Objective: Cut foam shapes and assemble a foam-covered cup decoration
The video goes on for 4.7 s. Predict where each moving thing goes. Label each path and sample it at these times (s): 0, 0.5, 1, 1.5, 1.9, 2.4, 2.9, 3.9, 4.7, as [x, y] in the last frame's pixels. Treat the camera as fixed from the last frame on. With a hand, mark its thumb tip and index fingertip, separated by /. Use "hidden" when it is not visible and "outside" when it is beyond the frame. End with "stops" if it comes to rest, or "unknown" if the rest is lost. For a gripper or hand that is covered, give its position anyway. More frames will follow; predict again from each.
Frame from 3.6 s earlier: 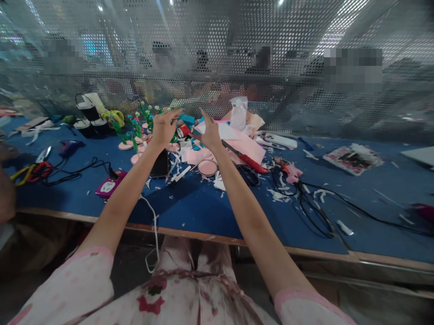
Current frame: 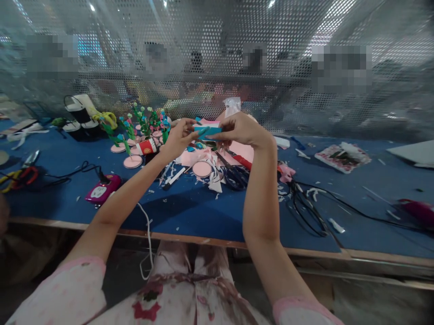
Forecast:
teal foam piece: [207, 132] [204, 133] [203, 133] [201, 130] [203, 129] [197, 127] [211, 145] [201, 133] [196, 127]
blue-handled scissors: [229, 169] [229, 169] [229, 169] [229, 169] [229, 169] [229, 169] [229, 169] [231, 167] [221, 159]
left hand: [200, 130]/[196, 124] [196, 129]/[198, 120] [201, 138]/[199, 130] [197, 127]/[194, 123] [196, 124]/[191, 116] [198, 131]/[194, 127] [212, 151]/[210, 141] [205, 146]/[203, 123] [197, 133]/[194, 115]
right hand: [207, 140]/[215, 141] [205, 142]/[215, 142] [206, 145]/[213, 142] [202, 141]/[210, 142] [206, 140]/[205, 136] [197, 144]/[202, 138] [203, 150]/[212, 151] [232, 172]/[237, 171] [217, 165]/[217, 173]

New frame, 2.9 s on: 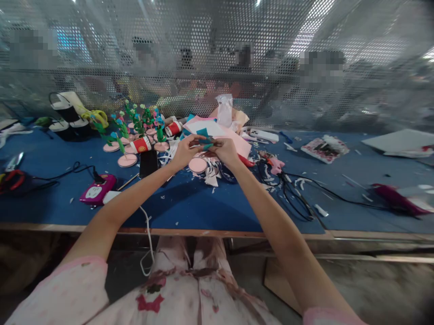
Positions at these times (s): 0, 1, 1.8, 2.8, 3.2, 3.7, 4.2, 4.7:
teal foam piece: [205, 141] [197, 129] [191, 123] [194, 124] [197, 131] hidden hidden hidden
blue-handled scissors: [226, 170] [225, 161] [217, 153] [215, 160] [215, 159] [216, 158] [229, 151] [232, 150]
left hand: [207, 147]/[205, 137] [200, 142]/[198, 119] [192, 129]/[189, 112] [192, 127]/[191, 112] [192, 127]/[195, 120] [196, 135]/[196, 126] [210, 168]/[212, 150] [206, 168]/[216, 158]
right hand: [199, 146]/[207, 146] [227, 166]/[231, 166] [213, 160]/[213, 168] [208, 164]/[206, 170] [211, 163]/[208, 172] [214, 160]/[210, 171] [236, 142]/[221, 161] [237, 142]/[222, 161]

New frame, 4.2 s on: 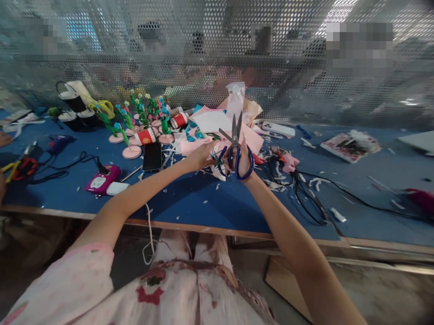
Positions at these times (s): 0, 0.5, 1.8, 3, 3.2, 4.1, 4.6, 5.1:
teal foam piece: hidden hidden [217, 143] [212, 149] [213, 150] [207, 151] [206, 150] [213, 140]
blue-handled scissors: [235, 146] [236, 146] [255, 142] [247, 145] [249, 144] [238, 148] [235, 148] [242, 150]
left hand: [215, 163]/[218, 144] [212, 163]/[222, 152] [210, 137]/[218, 138] [206, 147]/[207, 144] [208, 151]/[209, 146] [209, 142]/[209, 135] [210, 137]/[208, 128] [214, 144]/[208, 127]
right hand: [245, 136]/[227, 156] [246, 136]/[228, 156] [227, 146]/[236, 146] [222, 151]/[229, 150] [225, 150]/[231, 149] [217, 158]/[225, 156] [215, 159]/[224, 158] [218, 153]/[227, 155]

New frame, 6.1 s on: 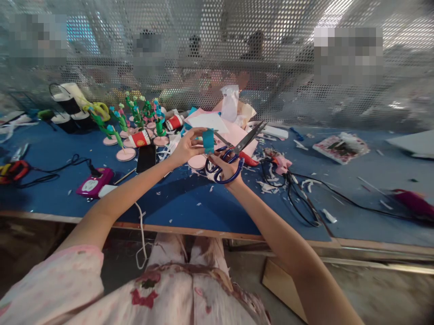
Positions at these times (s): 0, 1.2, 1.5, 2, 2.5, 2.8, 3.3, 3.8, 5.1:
teal foam piece: [208, 141] [201, 136] [197, 123] [198, 118] [202, 122] [204, 128] [198, 129] [193, 130] [193, 130]
blue-handled scissors: [236, 152] [234, 154] [225, 156] [212, 161] [212, 161] [212, 162] [208, 161] [205, 164] hidden
left hand: [209, 151]/[207, 132] [206, 141]/[203, 128] [199, 133]/[198, 112] [195, 125]/[198, 105] [200, 130]/[203, 110] [198, 129]/[206, 117] unknown
right hand: [211, 155]/[220, 158] [214, 154]/[216, 158] [216, 156]/[212, 166] [201, 165]/[205, 168] unknown

